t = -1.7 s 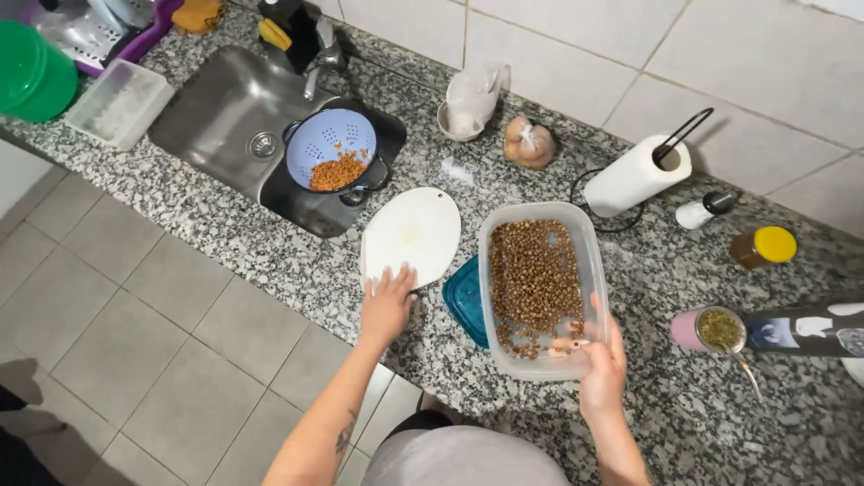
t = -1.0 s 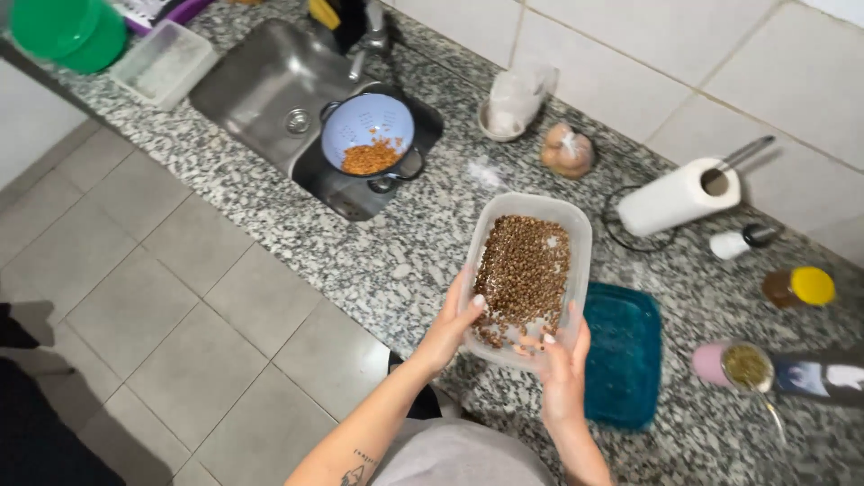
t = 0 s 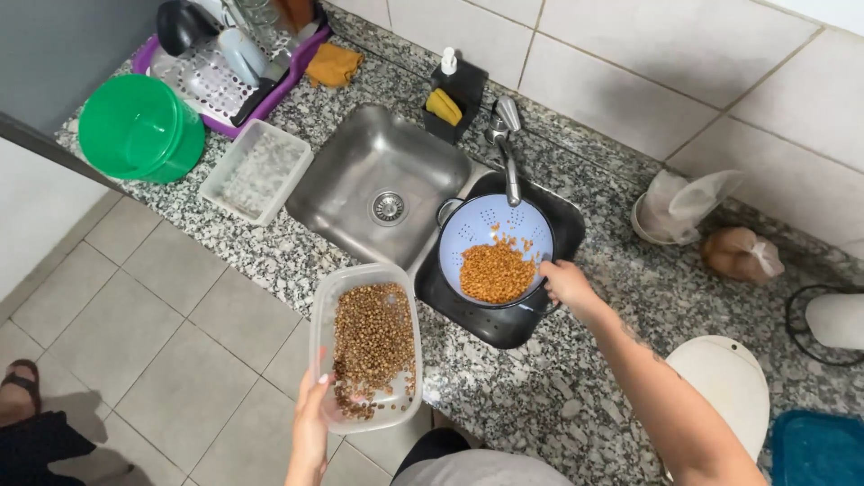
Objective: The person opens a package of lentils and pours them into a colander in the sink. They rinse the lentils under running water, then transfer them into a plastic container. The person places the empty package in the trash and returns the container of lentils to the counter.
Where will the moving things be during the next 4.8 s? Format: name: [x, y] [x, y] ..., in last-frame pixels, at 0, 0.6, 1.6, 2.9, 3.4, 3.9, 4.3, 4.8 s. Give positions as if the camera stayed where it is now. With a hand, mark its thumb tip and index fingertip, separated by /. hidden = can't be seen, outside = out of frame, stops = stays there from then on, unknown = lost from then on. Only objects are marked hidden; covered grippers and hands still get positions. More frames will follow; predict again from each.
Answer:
clear plastic container of lentils: [367, 347] [536, 337] [601, 342] [827, 454] stops
light blue colander with black rim: [495, 250] [647, 284] [627, 290] [635, 297] [640, 296] [633, 293] [629, 291] [643, 290]
orange lentils: [495, 270] [647, 309] [622, 345] [788, 435] stops
left hand: [325, 376]/[324, 348] [479, 350]/[473, 321] [555, 355]/[550, 361] [701, 273]/[706, 255] [667, 275]/[676, 268] [680, 347]/[685, 342] [699, 351]/[720, 350] [662, 333]/[670, 327]
right hand: [544, 271]/[545, 275] [679, 345]/[702, 355] [647, 366]/[670, 374] [762, 336]/[714, 374] [765, 341]/[716, 379] [747, 344]/[715, 372] [735, 339]/[708, 371] [731, 342]/[714, 378]

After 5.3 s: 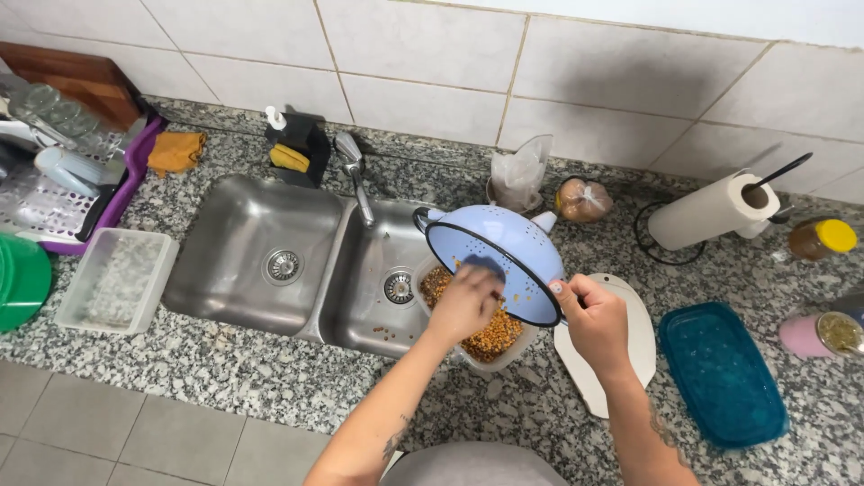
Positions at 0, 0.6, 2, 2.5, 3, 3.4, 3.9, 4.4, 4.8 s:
left hand: [491, 298]/[501, 293] [500, 308]/[506, 302] [505, 338]/[509, 311] [517, 303]/[517, 270] [524, 323]/[537, 297] [484, 298]/[490, 268] [504, 323]/[518, 295] [504, 285]/[511, 246] [528, 266]/[520, 223]
right hand: [555, 279]/[563, 311] [559, 272]/[565, 305] [564, 270]/[572, 300] [550, 270]/[558, 302] [552, 269]/[563, 301] [553, 268]/[565, 299] [582, 256]/[581, 291] [601, 256]/[588, 298] [564, 272]/[559, 312]

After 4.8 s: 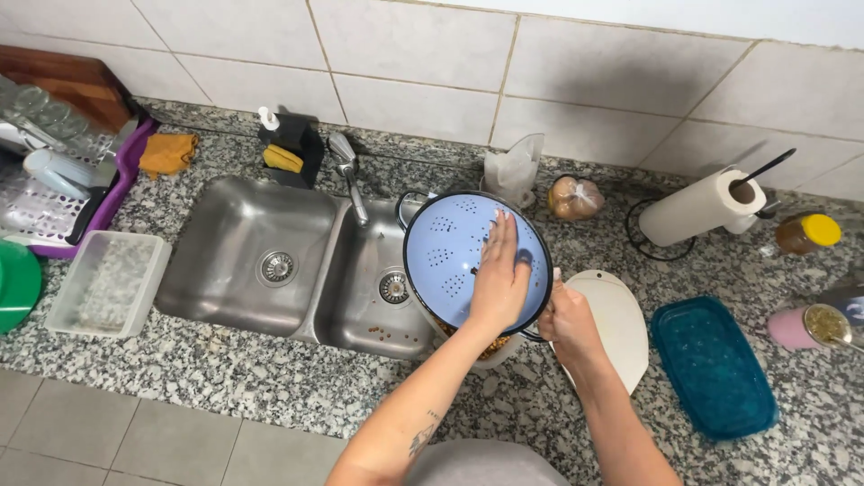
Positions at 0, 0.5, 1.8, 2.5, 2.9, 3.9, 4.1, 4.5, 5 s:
clear plastic container of lentils: [489, 348] [489, 348] [489, 348] [469, 303] [449, 332] [426, 325] [423, 330] [416, 308] [418, 315]
light blue colander with black rim: [477, 263] [500, 249] [615, 281] [598, 262] stops
orange lentils: [491, 346] [491, 346] [490, 311] [469, 306] [448, 330] [428, 327] [422, 335] [409, 309] [405, 318]
left hand: [520, 259]/[511, 218] [506, 333]/[526, 305] [483, 293]/[485, 275] [426, 325]/[404, 287] [407, 350]/[382, 314] [326, 321]/[358, 306] [354, 319]/[358, 319] [399, 358]/[367, 319] [404, 369]/[382, 335]
right hand: [555, 266]/[551, 306] [575, 257]/[570, 298] [695, 313]/[683, 352] [603, 382]/[604, 389] [495, 311]/[519, 277] [487, 325]/[490, 276] [485, 324]/[480, 275] [442, 309]/[454, 283] [424, 341]/[411, 316]

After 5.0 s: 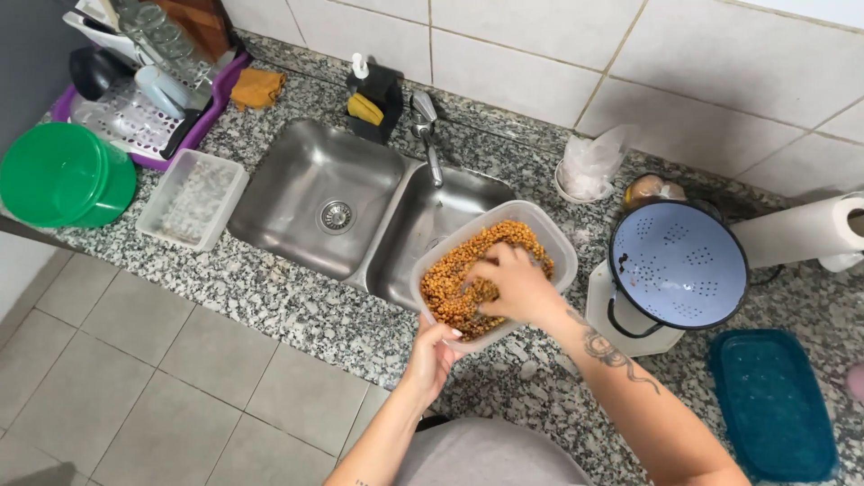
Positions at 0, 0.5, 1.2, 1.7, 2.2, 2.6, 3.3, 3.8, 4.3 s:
clear plastic container of lentils: [491, 275] [484, 276] [492, 277] [484, 276] [481, 275] [479, 273] [474, 285] [495, 280] [488, 282]
left hand: [464, 327]/[441, 293] [456, 339]/[442, 298] [463, 346]/[447, 296] [451, 341]/[439, 293] [460, 336]/[442, 307] [453, 339]/[438, 296] [436, 338]/[429, 288] [457, 329]/[449, 298] [452, 334]/[441, 302]
right hand: [480, 307]/[470, 281] [508, 281]/[485, 269] [470, 249]/[488, 229] [486, 277]/[470, 265] [458, 284]/[470, 277] [460, 322]/[435, 308] [538, 277]/[493, 259] [507, 314]/[510, 288] [491, 314]/[471, 297]

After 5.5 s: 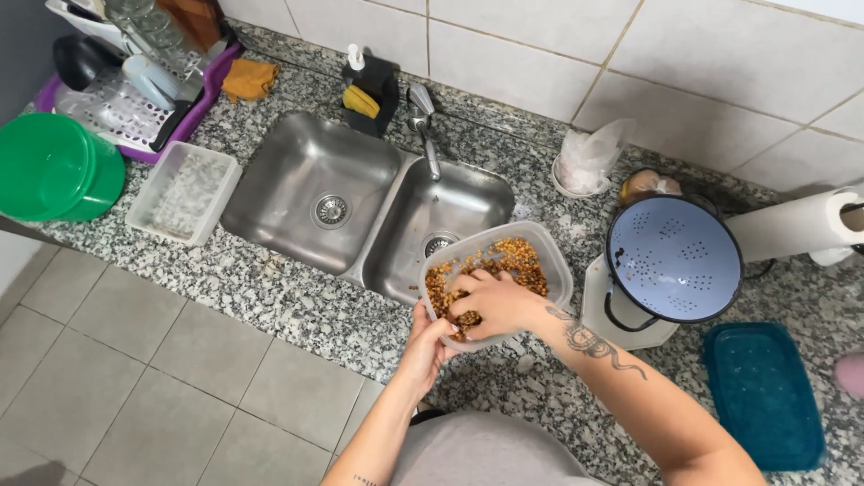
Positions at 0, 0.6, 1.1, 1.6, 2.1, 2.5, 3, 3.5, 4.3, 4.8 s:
clear plastic container of lentils: [494, 285] [485, 274] [486, 271] [479, 273] [495, 275] [487, 275] [482, 273] [473, 266] [485, 267] [481, 267]
orange lentils: [491, 275] [480, 263] [477, 271] [463, 280] [474, 287] [484, 273] [466, 286] [464, 271] [468, 275] [462, 279]
left hand: [457, 327]/[443, 294] [455, 322]/[438, 293] [455, 330]/[440, 292] [454, 328]/[437, 296] [462, 334]/[450, 299] [447, 333]/[443, 295] [449, 327]/[435, 290] [444, 288]/[431, 282] [449, 290]/[437, 280] [430, 285]/[437, 282]
right hand: [467, 336]/[453, 321] [460, 317]/[443, 298] [464, 284]/[441, 272] [465, 270]/[478, 256] [475, 244]/[481, 238] [440, 314]/[430, 312] [476, 256]/[488, 237] [452, 258]/[473, 261] [434, 258]/[453, 252] [482, 245]/[467, 238]

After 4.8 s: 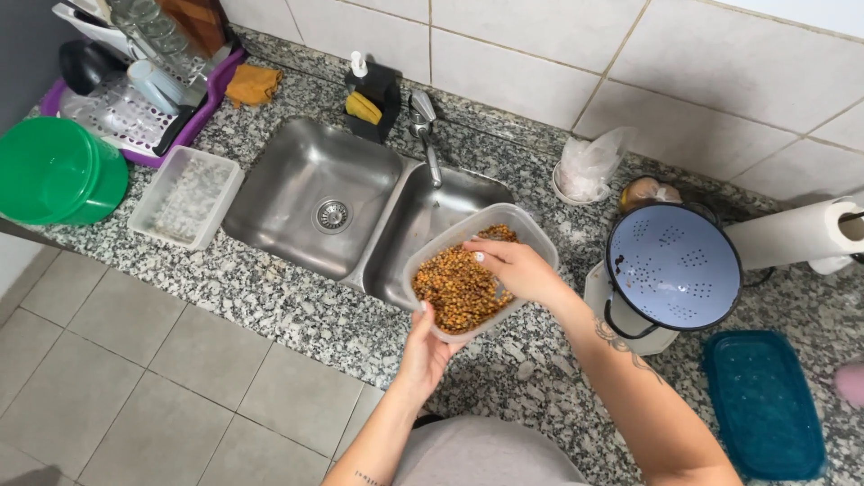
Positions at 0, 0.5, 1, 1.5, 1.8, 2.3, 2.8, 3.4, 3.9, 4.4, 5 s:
clear plastic container of lentils: [479, 273] [487, 266] [497, 268] [498, 277] [496, 279] [497, 281] [483, 284] [468, 266] [471, 317] outside outside
orange lentils: [460, 285] [473, 278] [477, 278] [474, 283] [473, 285] [474, 286] [472, 288] [463, 266] [467, 320] outside outside
left hand: [428, 290]/[436, 287] [442, 279]/[440, 280] [438, 283]/[440, 283] [441, 292]/[441, 285] [439, 295]/[437, 286] [437, 301]/[435, 292] [425, 304]/[429, 286] [328, 298]/[355, 279] [355, 415]/[363, 413] outside outside
right hand: [480, 251]/[466, 243] [506, 271]/[470, 252] [514, 254]/[490, 242] [483, 282]/[492, 284] [492, 277]/[498, 275] [508, 269]/[500, 269] [523, 276]/[506, 260] [519, 292]/[522, 247] [530, 329]/[520, 283] outside outside

